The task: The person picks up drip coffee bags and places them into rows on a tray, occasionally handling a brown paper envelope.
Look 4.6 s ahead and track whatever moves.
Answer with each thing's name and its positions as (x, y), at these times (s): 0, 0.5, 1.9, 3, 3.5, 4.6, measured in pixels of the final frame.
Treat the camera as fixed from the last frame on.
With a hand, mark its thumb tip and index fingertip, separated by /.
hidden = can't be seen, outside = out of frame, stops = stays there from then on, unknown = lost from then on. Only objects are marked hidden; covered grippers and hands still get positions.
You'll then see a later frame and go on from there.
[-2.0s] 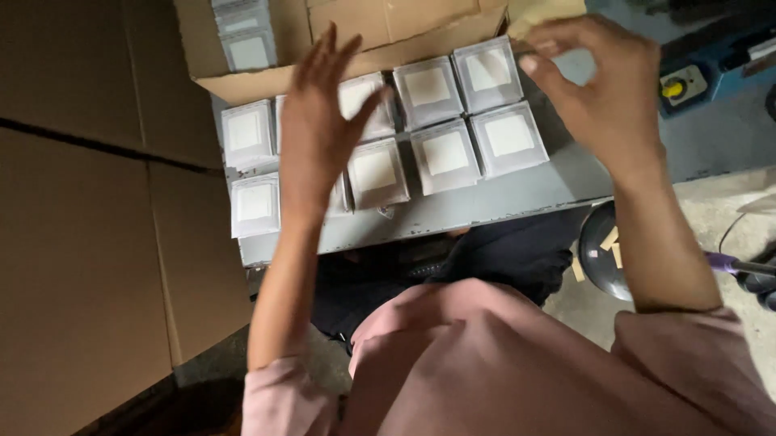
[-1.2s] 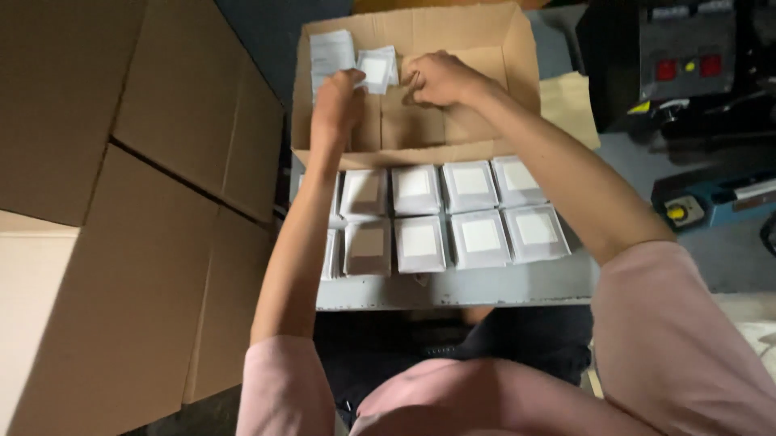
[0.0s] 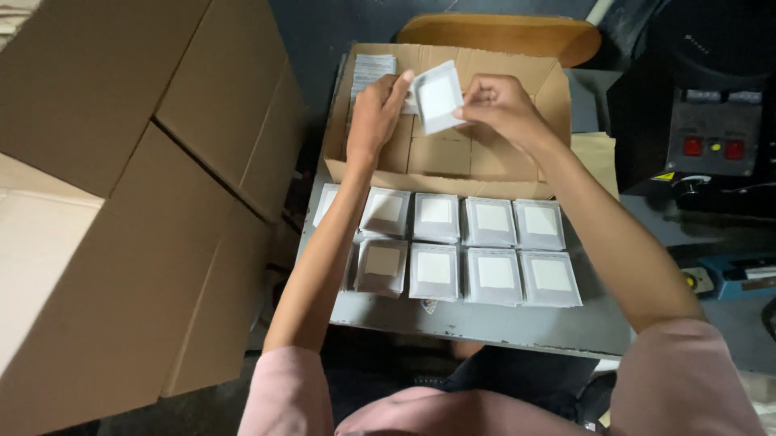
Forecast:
white drip coffee bag: (438, 97) (493, 136) (519, 139) (512, 129) (500, 125) (530, 105)
left hand: (409, 75)/(407, 102) (479, 110)/(480, 114) (516, 111)/(501, 116) (517, 98)/(498, 102) (498, 92)/(482, 99) (514, 94)/(512, 42)
right hand: (455, 116)/(467, 111) (504, 109)/(503, 107) (545, 118)/(546, 113) (531, 115)/(535, 128) (531, 117)/(521, 104) (512, 136)/(518, 85)

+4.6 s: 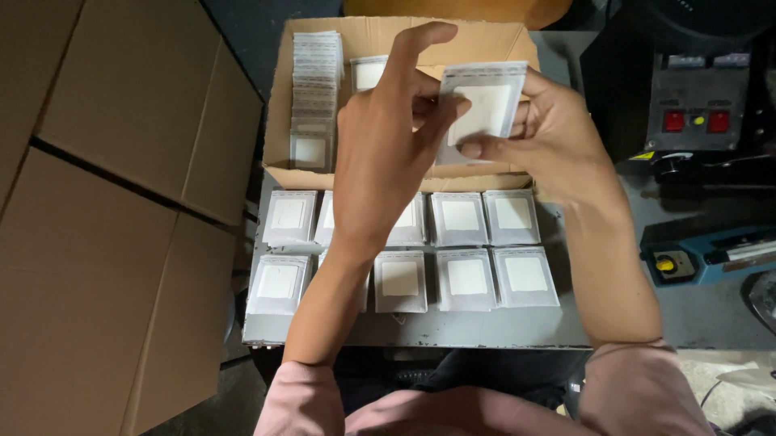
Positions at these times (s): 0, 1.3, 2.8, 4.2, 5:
white drip coffee bag: (480, 111) (478, 125) (470, 128) (474, 132) (498, 167)
left hand: (456, 104)/(443, 39) (471, 142)/(452, 122) (460, 131)/(450, 63) (473, 145)/(453, 54) (467, 153)/(420, 179)
right hand: (460, 154)/(465, 85) (502, 98)/(507, 93) (534, 82)/(522, 44) (492, 119)/(496, 121) unknown

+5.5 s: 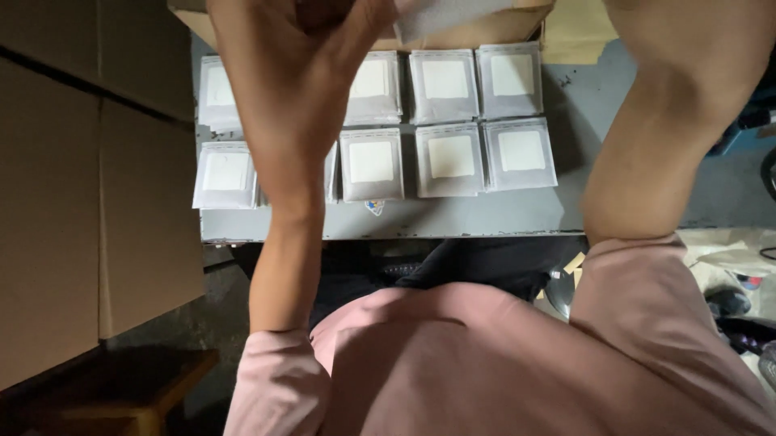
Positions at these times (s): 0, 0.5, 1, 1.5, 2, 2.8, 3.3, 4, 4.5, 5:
white drip coffee bag: (449, 12) (496, 48) (523, 69) (507, 83) stops
white drip coffee bag: hidden hidden hidden hidden hidden outside outside outside outside (447, 22)
left hand: outside/(318, 41) (408, 77)/(400, 45) (451, 108)/(448, 83) (454, 95)/(445, 51) outside outside outside outside (422, 7)/outside outside/(434, 10)

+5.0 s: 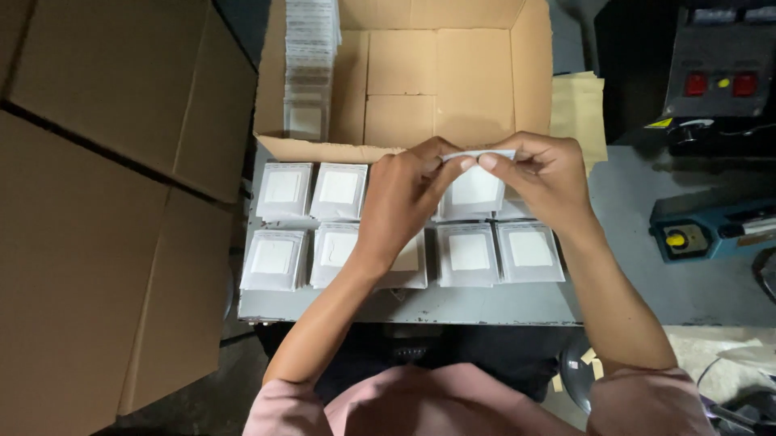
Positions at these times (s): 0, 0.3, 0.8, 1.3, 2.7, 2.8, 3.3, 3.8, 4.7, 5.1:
white drip coffee bag: (474, 182) (481, 190) (483, 188) (490, 174) (461, 166) (454, 175) (400, 205) (347, 254) (396, 256) (396, 256)
left hand: (469, 162)/(463, 168) (461, 165)/(459, 175) (463, 212)/(454, 199) (465, 231)/(446, 205) (446, 220)/(430, 193) (433, 226)/(422, 206) (349, 280)/(335, 273) (292, 301)/(276, 281) (325, 296)/(322, 284) (472, 305)/(474, 285)
right hand: (486, 156)/(486, 160) (487, 169)/(487, 163) (471, 209)/(485, 179) (476, 193)/(492, 164) (471, 207)/(481, 176) (466, 212)/(478, 178) (397, 262)/(403, 213) (338, 285)/(341, 278) (455, 261)/(455, 261) (531, 282)/(555, 263)

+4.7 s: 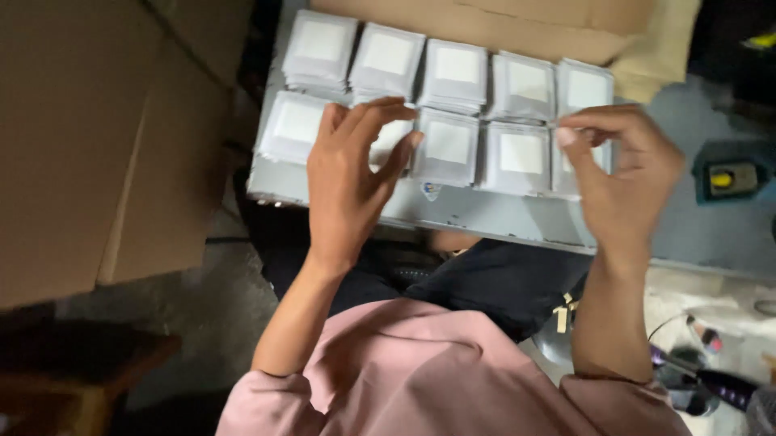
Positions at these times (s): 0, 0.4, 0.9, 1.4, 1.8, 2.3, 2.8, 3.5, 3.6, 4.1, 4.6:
brown paper envelope: (657, 46) (657, 46) (657, 46) (657, 46) (657, 46) (704, 25) outside outside outside (526, 3) outside
left hand: (415, 134)/(414, 117) (550, 195)/(565, 168) (543, 198)/(567, 169) (565, 192)/(583, 147) (565, 132)/(583, 81) (576, 70)/(600, 24) outside outside outside outside outside
right hand: (565, 126)/(566, 125) (624, 176)/(655, 159) (617, 181)/(629, 156) (694, 162)/(678, 142) (686, 92)/(685, 57) outside outside outside outside outside outside

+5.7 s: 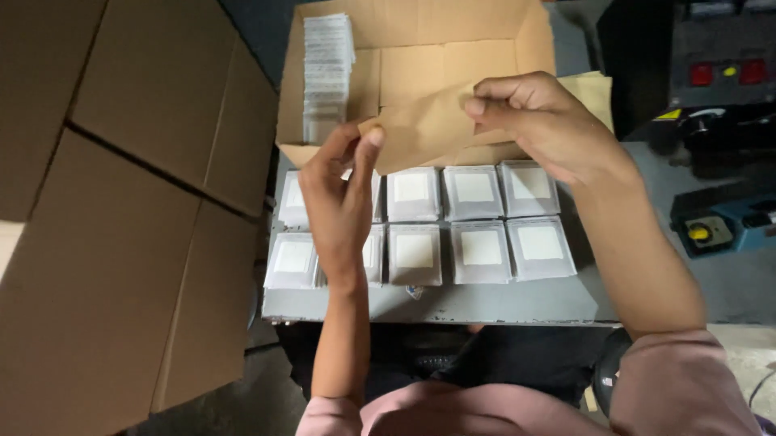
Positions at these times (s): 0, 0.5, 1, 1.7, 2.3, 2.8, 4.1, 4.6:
brown paper envelope: (424, 128) (414, 141) (422, 150) (433, 131) (372, 179) (371, 186) (389, 172) (395, 172)
left hand: (376, 129)/(370, 166) (374, 163)/(374, 162) (372, 167)/(369, 160) (405, 182)/(387, 165) (375, 190)/(342, 149) (361, 195)/(340, 162) (368, 182)/(361, 147) (372, 180)/(368, 147)
right hand: (465, 110)/(483, 126) (462, 122)/(459, 131) (468, 124)/(467, 137) (485, 100)/(490, 115) (425, 208)/(410, 185) (459, 159)/(452, 158) (544, 260)/(576, 249) (540, 253)/(573, 244)

